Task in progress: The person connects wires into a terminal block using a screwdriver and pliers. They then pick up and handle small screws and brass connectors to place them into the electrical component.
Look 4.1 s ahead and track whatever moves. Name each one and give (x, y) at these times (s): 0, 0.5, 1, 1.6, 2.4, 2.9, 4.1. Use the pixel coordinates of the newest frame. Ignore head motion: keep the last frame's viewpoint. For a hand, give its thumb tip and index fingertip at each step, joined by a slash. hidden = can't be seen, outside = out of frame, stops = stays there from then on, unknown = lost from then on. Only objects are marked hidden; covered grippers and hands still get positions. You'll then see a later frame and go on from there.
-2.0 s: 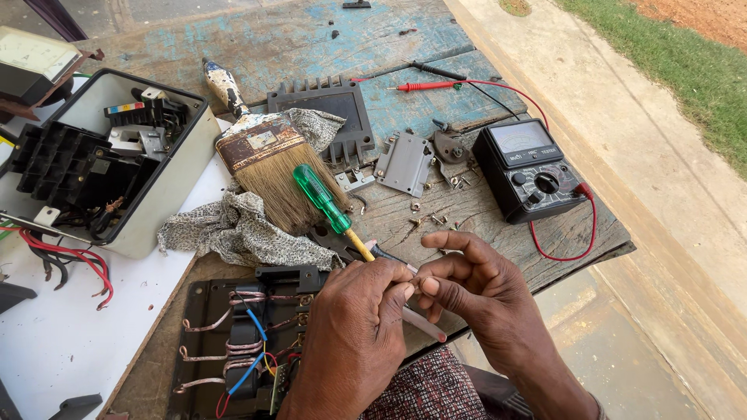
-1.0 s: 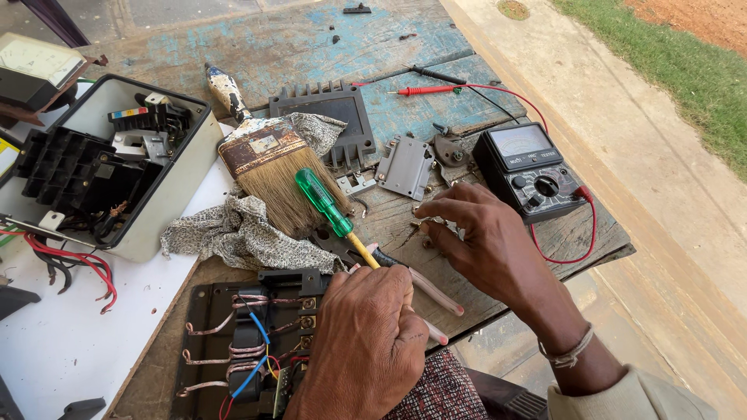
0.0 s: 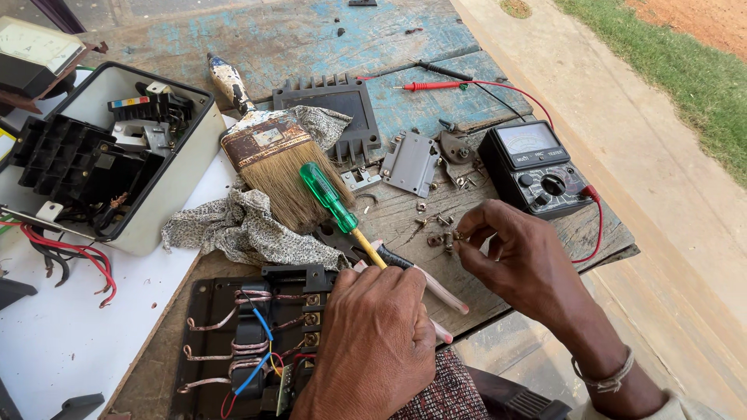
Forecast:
gray metal plate: (411, 163) (411, 163) (411, 163) (411, 163) (406, 153) (417, 172) (414, 221)
left hand: (415, 317)/(413, 302) (421, 315)/(416, 298) (422, 316)/(418, 291) (420, 317)/(419, 295) (425, 320)/(419, 297) (432, 321)/(422, 291) (435, 330)/(424, 302)
right hand: (461, 249)/(468, 237) (465, 274)/(469, 260) (465, 280)/(465, 258) (452, 208)/(458, 185) (411, 169)/(428, 119) (422, 155)/(451, 169) (437, 137)/(423, 131)

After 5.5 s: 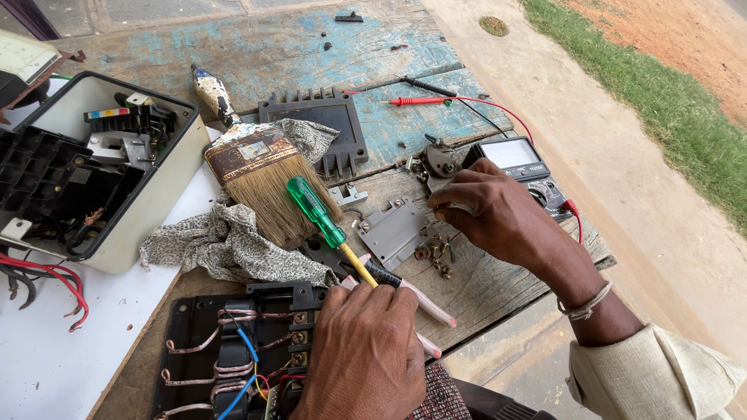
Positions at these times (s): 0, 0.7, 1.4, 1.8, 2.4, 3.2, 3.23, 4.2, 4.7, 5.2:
small brass screw: hidden hidden (474, 250) (467, 279) (432, 306) (433, 297) (434, 294) hidden hidden (426, 302)
small copper washer: hidden hidden hidden hidden (419, 301) (413, 297) (413, 297) (404, 291) (403, 288) (414, 302)
left hand: (414, 339)/(406, 307) (404, 334)/(403, 309) (411, 326)/(408, 313) (447, 327)/(441, 322) (412, 304)/(418, 306) (406, 302)/(411, 302) (405, 302)/(411, 302) (402, 294)/(411, 279) (397, 292)/(409, 282) (408, 306)/(415, 285)
right hand: (437, 219)/(434, 203) (443, 272)/(451, 256) (475, 254)/(474, 248) (478, 279)/(471, 272) (452, 307)/(433, 292) (445, 307)/(433, 286) (446, 304)/(434, 284) (433, 295)/(423, 271) (434, 295)/(429, 273) (445, 310)/(433, 289)

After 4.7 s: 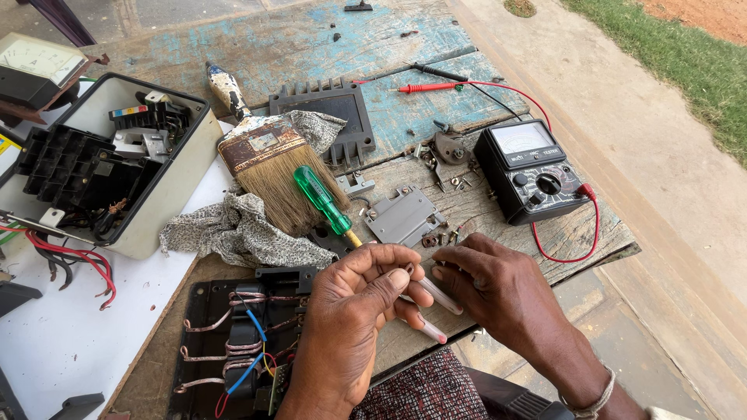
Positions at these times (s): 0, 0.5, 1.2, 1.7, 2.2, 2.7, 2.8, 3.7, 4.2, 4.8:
small brass screw: hidden (433, 282) hidden hidden (387, 356) (392, 335) (395, 337) (371, 336) stops
small copper washer: (410, 268) (420, 281) hidden hidden hidden hidden hidden hidden hidden hidden
left hand: (403, 272)/(416, 263) (414, 285)/(421, 265) (414, 332)/(420, 309) (403, 356)/(408, 333) (322, 361)/(327, 337) (288, 370)/(288, 347) (290, 370)/(291, 343) (300, 368)/(306, 336) (304, 358)/(301, 349) (299, 372)/(301, 351)
right hand: (443, 277)/(438, 255) (452, 289)/(440, 269) (432, 315)/(415, 310) (424, 344)/(404, 338) (403, 353)/(394, 348) (400, 345)/(393, 335) (406, 346)/(404, 332) (382, 343)/(378, 333) (374, 343)/(372, 331) (383, 343)/(379, 333)

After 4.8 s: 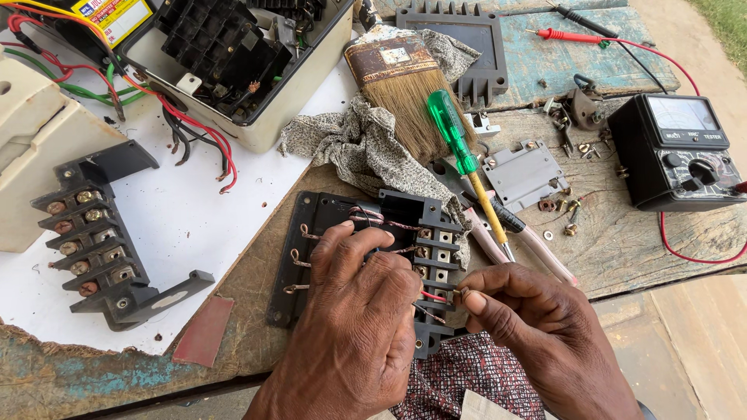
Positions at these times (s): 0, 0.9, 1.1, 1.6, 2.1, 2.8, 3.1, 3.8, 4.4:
small brass screw: (460, 293) (451, 293) (445, 287) (428, 275) (467, 254) (441, 291) (435, 291) (428, 297) (442, 292)
left hand: (402, 310)/(414, 289) (373, 282)/(398, 268) (392, 292)/(408, 270) (408, 295)/(414, 283) (397, 300)/(420, 289) (402, 304)/(405, 290) (398, 308)/(398, 290) (399, 304)/(402, 276) (404, 300)/(407, 267)
right hand: (476, 305)/(465, 294) (456, 307)/(460, 284) (452, 307)/(458, 282) (432, 292)/(439, 268) (469, 274)/(471, 254) (448, 305)/(452, 288) (446, 311)/(448, 287) (441, 315)/(442, 286) (458, 303)/(450, 293)

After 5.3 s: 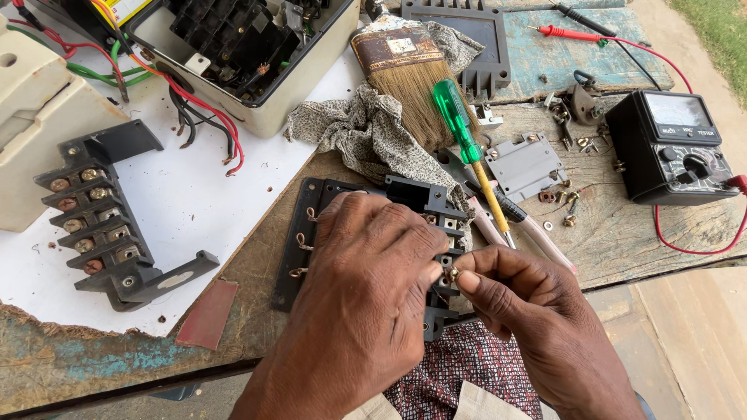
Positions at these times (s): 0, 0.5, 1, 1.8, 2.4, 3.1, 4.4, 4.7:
left hand: (426, 277)/(441, 244) (452, 302)/(462, 264) (445, 294)/(449, 238) (418, 313)/(417, 281) (404, 315)/(411, 297) (395, 320)/(413, 296) (401, 312)/(408, 294) (399, 290)/(408, 272)
right hand: (467, 280)/(455, 277) (480, 282)/(464, 290) (456, 302)/(454, 268) (453, 287)/(449, 255) (444, 296)/(426, 267) (449, 291)/(409, 269) (464, 297)/(427, 269) (459, 294)/(425, 269)

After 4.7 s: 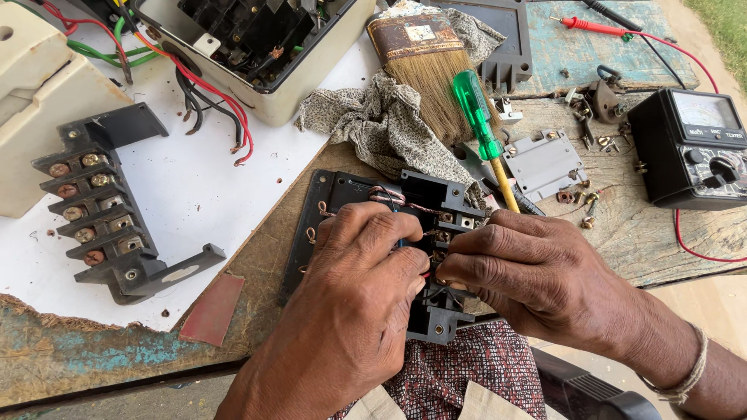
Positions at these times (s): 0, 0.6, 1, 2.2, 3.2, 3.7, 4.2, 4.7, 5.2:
green-handled screwdriver: (487, 144) (487, 144) (487, 144) (487, 144) (648, 151) (604, 201) (580, 211) (588, 198) (577, 219)
left hand: (416, 289)/(425, 270) (425, 278)/(423, 266) (425, 284)/(422, 269) (433, 274)/(435, 269) (447, 282)/(449, 268) (433, 284)/(441, 272) (433, 281)/(450, 260) (423, 280)/(424, 266) (425, 285)/(422, 267)
right hand: (476, 294)/(442, 268) (471, 293)/(434, 265) (472, 294)/(440, 264) (548, 193)/(547, 169) (567, 203)/(542, 194) (526, 266)/(517, 241) (480, 273)/(484, 245) (488, 271)/(498, 238) (461, 269)/(484, 239)

